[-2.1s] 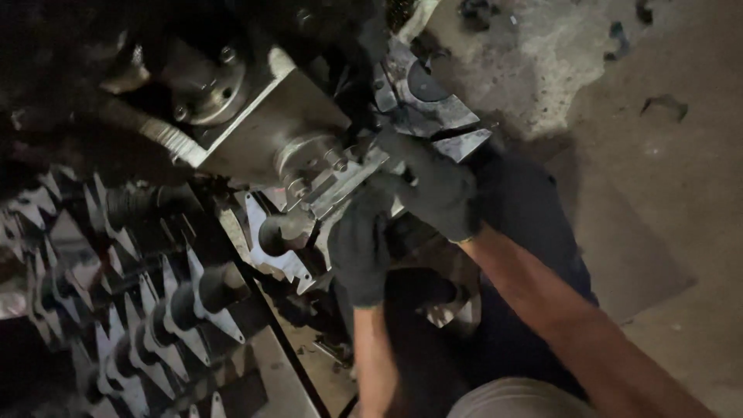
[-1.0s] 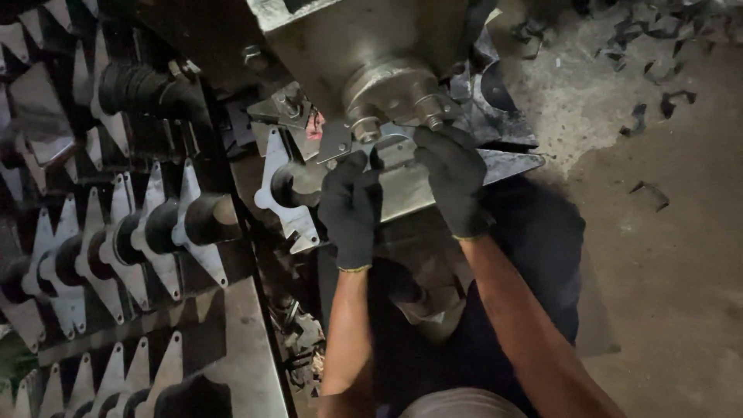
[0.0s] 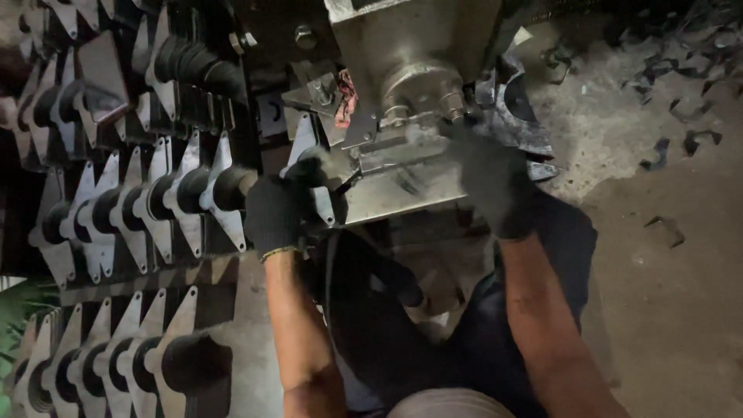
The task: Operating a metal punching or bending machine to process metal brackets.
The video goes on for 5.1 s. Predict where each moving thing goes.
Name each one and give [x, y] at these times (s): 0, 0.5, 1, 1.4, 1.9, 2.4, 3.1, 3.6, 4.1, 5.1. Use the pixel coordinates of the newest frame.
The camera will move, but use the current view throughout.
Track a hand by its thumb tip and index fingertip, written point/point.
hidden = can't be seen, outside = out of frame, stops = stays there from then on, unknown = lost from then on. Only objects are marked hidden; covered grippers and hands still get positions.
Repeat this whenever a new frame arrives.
flat winged metal bracket: [432, 137] [496, 99] [496, 99] [496, 99] [496, 99] [496, 99] [496, 99] [496, 99] [496, 99] hidden
flat winged metal bracket: [295, 163] [376, 185] [375, 155] [387, 167] [390, 177] [444, 138] [437, 138] [442, 125] [415, 124] hidden
left hand: [289, 176]/[273, 179] [365, 175]/[353, 196] [382, 192]/[382, 183] [378, 200]/[368, 181] [388, 171]/[377, 161] [389, 195]/[393, 178] [397, 194]/[393, 179] [431, 146]/[430, 119] [385, 169]/[377, 163] [342, 184]/[323, 161]
right hand: [467, 139]/[463, 126] [432, 197]/[421, 198] [412, 180]/[414, 181] [392, 194]/[396, 160] [434, 178]/[435, 149] [402, 181]/[397, 173] [444, 167]/[426, 140] [446, 158]/[462, 131] [443, 155]/[442, 139] [449, 155]/[443, 141]

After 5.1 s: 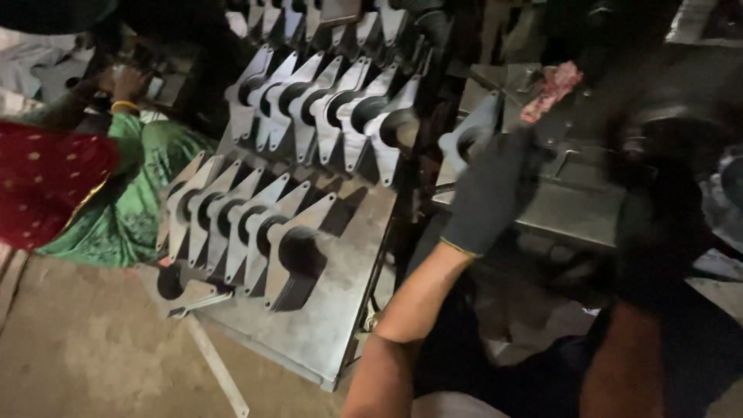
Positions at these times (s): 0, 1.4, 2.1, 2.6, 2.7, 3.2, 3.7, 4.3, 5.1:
flat winged metal bracket: [453, 144] [555, 147] [606, 157] [658, 160] [655, 155] [647, 154] [685, 151] [609, 149] [651, 141]
left hand: [526, 161]/[521, 129] [528, 188]/[535, 171] [581, 163]/[589, 128] [548, 185]/[553, 171] [548, 185]/[551, 174] [544, 185]/[546, 179] [619, 167]/[668, 152] [572, 176]/[564, 139] [573, 166]/[576, 159]
right hand: [649, 185]/[652, 167] [580, 189]/[581, 183] [652, 188]/[648, 154] [573, 182]/[571, 167] [570, 183]/[570, 169] [564, 186]/[565, 165] [648, 185]/[685, 164] [606, 192]/[636, 163] [640, 182]/[667, 156]

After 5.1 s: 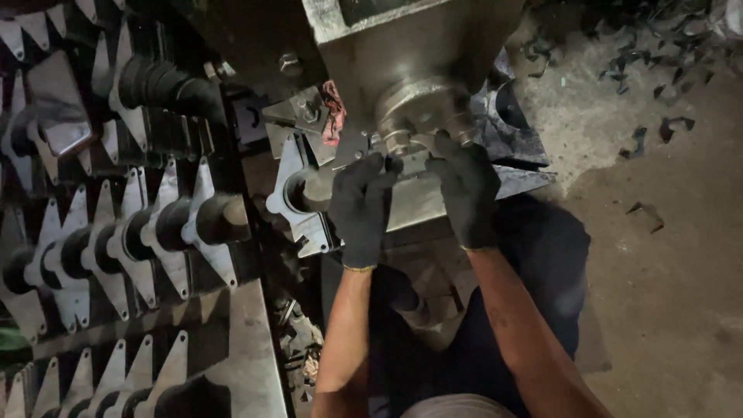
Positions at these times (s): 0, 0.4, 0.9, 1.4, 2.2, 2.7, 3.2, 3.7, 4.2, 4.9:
flat winged metal bracket: [418, 142] [410, 158] [406, 145] [478, 108] stops
flat winged metal bracket: [277, 201] [277, 201] [270, 175] [293, 184] [277, 172] [358, 208] [355, 181] [346, 173] [373, 173] [428, 156]
left hand: [386, 178]/[384, 172] [385, 180]/[376, 168] [268, 181]/[248, 186] [290, 182]/[283, 194] [260, 178]/[260, 183] [348, 205]/[352, 211] [363, 212]/[366, 204] [371, 237]/[367, 219] [382, 224]/[370, 199] [386, 210]/[382, 186]
right hand: [436, 166]/[438, 141] [433, 164]/[433, 150] [440, 169]/[436, 141] [367, 212]/[360, 197] [366, 223]/[364, 220] [397, 243]/[384, 224] [391, 189]/[388, 187] [381, 200]/[372, 182] [399, 223]/[393, 200] [400, 201]/[388, 189]

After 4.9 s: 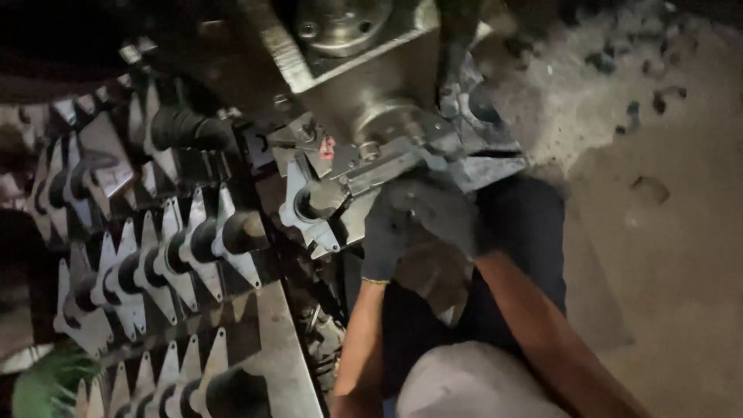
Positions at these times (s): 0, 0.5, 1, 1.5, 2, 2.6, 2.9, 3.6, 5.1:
flat winged metal bracket: [430, 160] [430, 151] [420, 153] [422, 148] [410, 155] [409, 161] [405, 163] [472, 115] [472, 115]
flat winged metal bracket: [289, 212] [289, 212] [289, 212] [289, 212] [289, 212] [289, 212] [305, 200] [366, 195] [384, 189]
left hand: [402, 215]/[394, 193] [396, 213]/[396, 200] [404, 215]/[402, 197] [416, 171]/[404, 150] [387, 193]/[377, 186] [386, 190]/[379, 184] [324, 206]/[313, 195] [364, 204]/[360, 217] [393, 198]/[381, 178]
right hand: [411, 204]/[399, 195] [403, 198]/[395, 185] [406, 179]/[412, 141] [429, 178]/[436, 148] [444, 171]/[444, 154] [432, 167]/[430, 153] [433, 166]/[433, 154] [430, 236]/[415, 214] [419, 211]/[417, 173]

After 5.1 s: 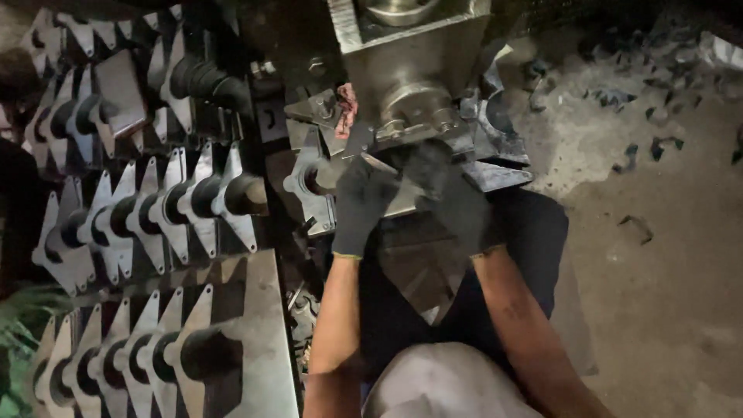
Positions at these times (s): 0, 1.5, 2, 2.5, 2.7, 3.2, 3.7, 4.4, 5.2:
flat winged metal bracket: [389, 170] [448, 142] [412, 147] [425, 140] [428, 142] [417, 148] [484, 117] stops
flat winged metal bracket: [293, 182] [293, 182] [293, 182] [293, 182] [293, 182] [302, 178] [304, 171] [373, 172] [408, 170]
left hand: [396, 180]/[389, 158] [416, 176]/[439, 157] [403, 178]/[387, 161] [395, 176]/[390, 177] [396, 176]/[388, 179] [334, 182]/[321, 167] [311, 174]/[296, 182] [377, 205]/[377, 197] [399, 185]/[394, 154]
right hand: [419, 197]/[424, 160] [450, 174]/[461, 154] [437, 176]/[443, 154] [444, 163]/[445, 147] [455, 163]/[453, 147] [433, 158]/[448, 145] [502, 152]/[493, 155] [402, 192]/[403, 194] [440, 188]/[426, 181]

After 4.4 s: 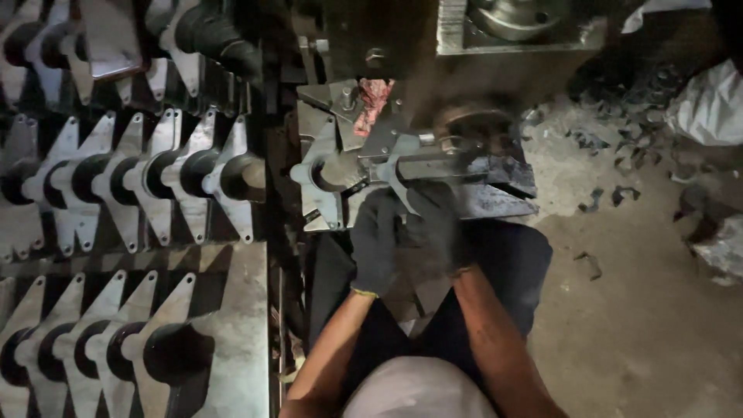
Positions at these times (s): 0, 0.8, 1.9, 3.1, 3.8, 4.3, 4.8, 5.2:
flat winged metal bracket: [388, 170] [427, 177] [467, 163] [432, 152] [437, 154] [433, 158] [502, 136] [502, 136]
flat winged metal bracket: [302, 173] [302, 173] [302, 173] [302, 173] [302, 173] [320, 154] [322, 165] [389, 170]
left hand: [390, 205]/[389, 196] [413, 188]/[417, 155] [402, 202]/[403, 191] [395, 186]/[390, 178] [398, 181]/[394, 180] [336, 166]/[309, 157] [335, 163]/[317, 169] [391, 183]/[393, 206]
right hand: [414, 195]/[414, 197] [456, 198]/[440, 188] [424, 199]/[421, 182] [450, 183]/[456, 161] [452, 178]/[456, 160] [448, 177]/[460, 161] [486, 211]/[483, 195] [417, 200]/[411, 195]

